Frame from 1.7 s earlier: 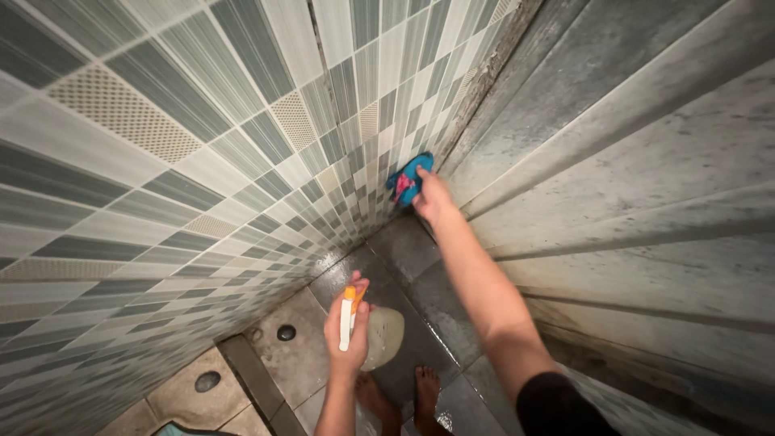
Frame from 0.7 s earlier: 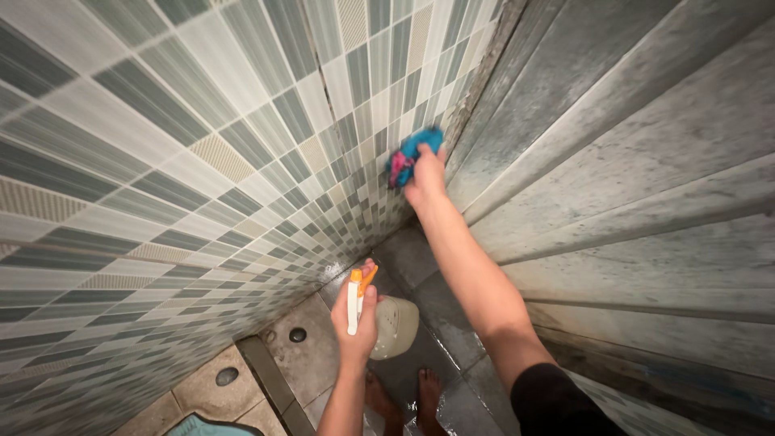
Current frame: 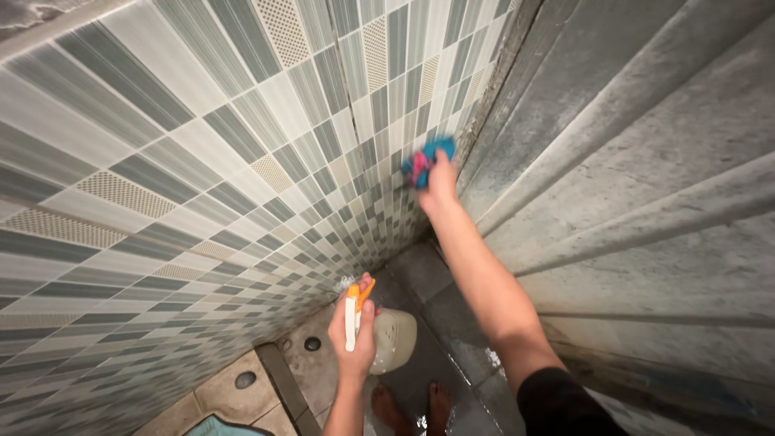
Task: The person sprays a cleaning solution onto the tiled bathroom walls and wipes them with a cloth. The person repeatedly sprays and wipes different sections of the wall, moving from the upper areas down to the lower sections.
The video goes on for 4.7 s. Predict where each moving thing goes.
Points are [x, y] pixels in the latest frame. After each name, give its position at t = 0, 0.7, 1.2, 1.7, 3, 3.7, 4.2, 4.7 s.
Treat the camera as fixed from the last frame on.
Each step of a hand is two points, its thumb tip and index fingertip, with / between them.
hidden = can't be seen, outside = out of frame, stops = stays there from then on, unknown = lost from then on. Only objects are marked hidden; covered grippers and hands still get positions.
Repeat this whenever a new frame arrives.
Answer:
spray bottle with orange trigger: [380, 332] [404, 337] [417, 348] [404, 344] [375, 350] [403, 326] [397, 326] [371, 319]
blue and pink cloth: [426, 161] [484, 108] [461, 93] [412, 171] [415, 189] [414, 160] [484, 114] [416, 41]
left hand: [367, 303]/[364, 282] [394, 301]/[390, 278] [403, 306]/[397, 281] [389, 304]/[389, 279] [366, 310]/[366, 285] [393, 283]/[391, 257] [389, 281]/[388, 254] [358, 271]/[354, 242]
right hand: [440, 150]/[432, 148] [481, 105]/[511, 93] [463, 96]/[494, 68] [411, 185]/[422, 156] [422, 178]/[432, 169] [410, 172]/[435, 143] [486, 115]/[513, 91] [414, 64]/[403, 24]

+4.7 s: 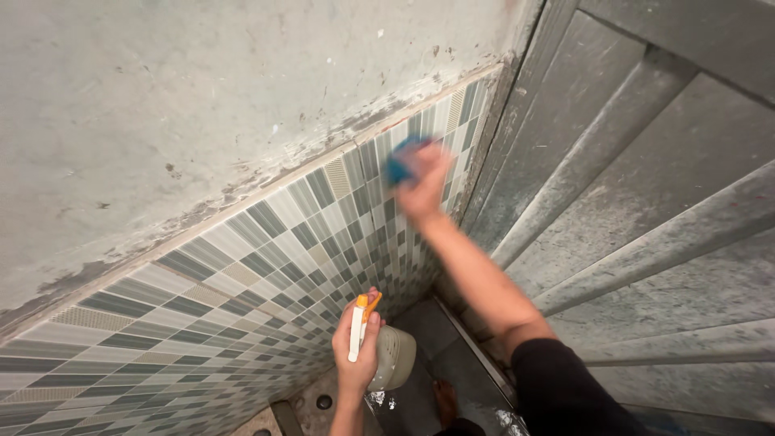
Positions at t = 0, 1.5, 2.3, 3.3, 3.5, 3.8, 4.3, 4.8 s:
spray bottle with orange trigger: [384, 349] [359, 376] [342, 370] [360, 400] [358, 419] outside outside outside
blue and pink cloth: [404, 160] [392, 247] [386, 219] outside outside [423, 397] [412, 393] [416, 369]
left hand: [373, 314]/[369, 293] [354, 340]/[351, 319] [335, 333]/[332, 310] [352, 385]/[305, 335] [330, 396]/[295, 355] [304, 423]/[276, 381] [299, 416]/[294, 389] [284, 432]/[279, 393]
right hand: [404, 171]/[395, 152] [398, 233]/[396, 230] [392, 212]/[404, 198] [423, 391]/[377, 371] [422, 408]/[381, 393] [419, 376]/[411, 363] [406, 369]/[403, 357] [439, 343]/[416, 334]

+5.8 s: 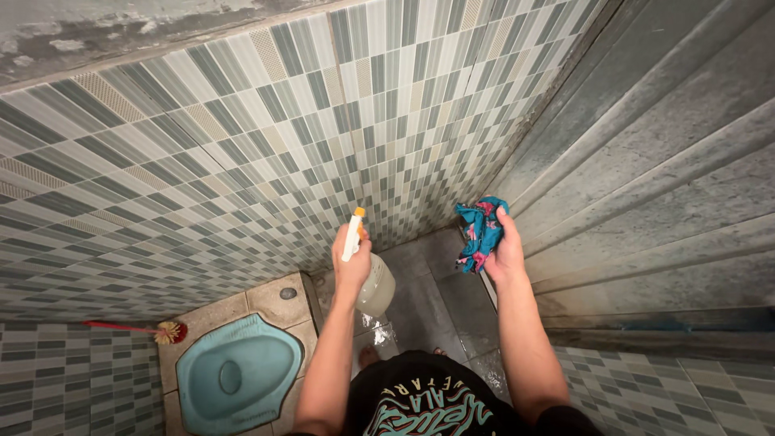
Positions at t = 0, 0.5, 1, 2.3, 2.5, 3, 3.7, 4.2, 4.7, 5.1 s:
spray bottle with orange trigger: [371, 274] [365, 289] [362, 308] [358, 320] [365, 310] [373, 292] [387, 263] [401, 259] [402, 259] [392, 239]
blue and pink cloth: [480, 231] [470, 234] [462, 226] [464, 232] [463, 233] [466, 235] [465, 238] [441, 273] [461, 220] [477, 174]
left hand: [365, 239]/[364, 233] [364, 250]/[364, 233] [367, 265]/[366, 253] [367, 272]/[363, 271] [369, 268]/[371, 259] [379, 259]/[377, 242] [381, 237]/[377, 222] [388, 229]/[383, 200] [417, 246]/[401, 186] [393, 212]/[353, 162]
right hand: [501, 208]/[484, 205] [489, 210]/[473, 208] [488, 197]/[469, 199] [490, 205]/[472, 204] [489, 206]/[469, 208] [491, 209]/[473, 209] [488, 211]/[470, 215] [446, 240]/[438, 249] [426, 230]/[399, 234] [414, 210]/[394, 221]

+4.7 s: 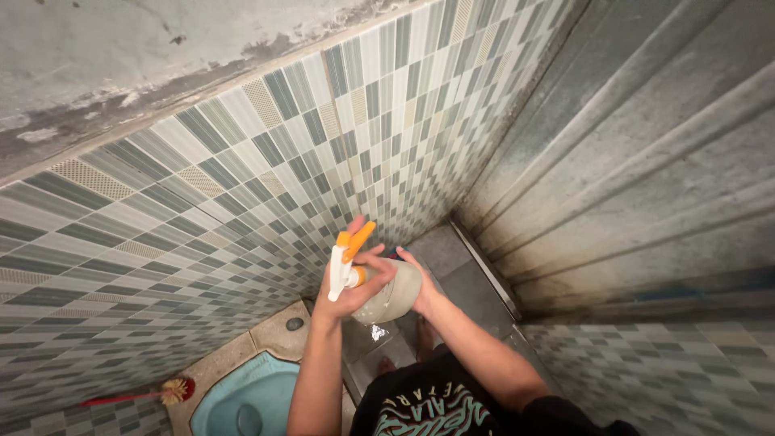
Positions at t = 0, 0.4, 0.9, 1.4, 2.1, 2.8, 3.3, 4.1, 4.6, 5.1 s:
spray bottle with orange trigger: [380, 287] [368, 266] [350, 257] [341, 257] [334, 264] [324, 267] [322, 266] [340, 267] [336, 265] [347, 269]
blue and pink cloth: [436, 232] [443, 185] [454, 121] [344, 92] [375, 82] [428, 48] [417, 74] [436, 93] [356, 171] [472, 104]
left hand: [389, 277]/[361, 220] [360, 245]/[311, 201] [336, 226]/[301, 198] [331, 234]/[306, 192] [326, 241]/[314, 200] [314, 248]/[303, 210] [315, 247]/[305, 209] [328, 244]/[317, 207] [329, 244]/[318, 210] [336, 249]/[325, 214]
right hand: [403, 248]/[377, 258] [388, 229]/[371, 244] [467, 110]/[476, 93] [321, 117]/[355, 71] [359, 108]/[387, 75] [421, 66]/[450, 38] [413, 77]/[441, 58] [430, 112]/[443, 90] [349, 187]/[363, 164] [460, 119]/[483, 96]

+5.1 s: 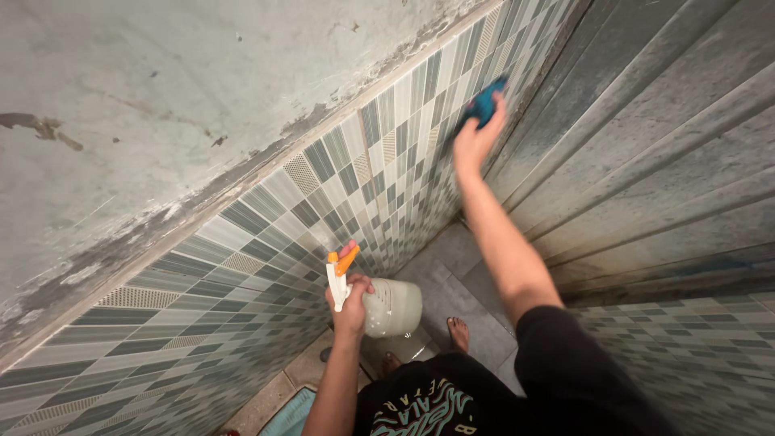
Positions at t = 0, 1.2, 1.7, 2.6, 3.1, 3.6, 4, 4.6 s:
spray bottle with orange trigger: [378, 302] [385, 315] [385, 314] [391, 312] [384, 310] [389, 308] [392, 314] [384, 333]
blue and pink cloth: [484, 104] [398, 213] [402, 216] [371, 238] [397, 206] [438, 160] [343, 232] [401, 178]
left hand: [364, 282]/[347, 246] [376, 297]/[369, 262] [374, 293]/[362, 262] [383, 291]/[372, 263] [371, 297]/[358, 271] [371, 293]/[354, 269] [374, 303]/[351, 284] [366, 324]/[345, 306]
right hand: [474, 122]/[496, 94] [402, 208]/[408, 193] [404, 211]/[416, 199] [377, 229]/[392, 214] [401, 198]/[426, 186] [442, 154]/[455, 141] [353, 214]/[361, 208] [399, 177]/[412, 164]

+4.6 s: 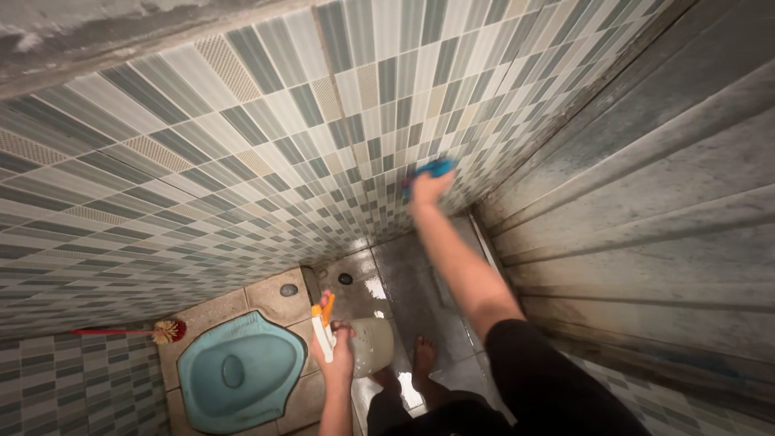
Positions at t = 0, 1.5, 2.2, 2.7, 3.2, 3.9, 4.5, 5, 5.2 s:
spray bottle with orange trigger: [360, 343] [354, 312] [368, 290] [372, 284] [374, 285] [374, 289] stops
blue and pink cloth: [431, 172] [452, 160] [450, 176] [369, 203] [423, 167] [400, 190] [379, 234] [408, 209] [375, 235]
left hand: [343, 325]/[326, 297] [346, 298]/[335, 274] [364, 280]/[359, 258] [372, 274]/[370, 254] [373, 273]/[372, 256] [370, 279]/[368, 262] stops
right hand: [429, 171]/[449, 161] [450, 162]/[475, 148] [446, 180]/[466, 169] [374, 214]/[368, 207] [422, 184]/[426, 173] [401, 191]/[404, 188] [383, 238]/[379, 234] [400, 215]/[415, 210] [370, 240]/[376, 235]

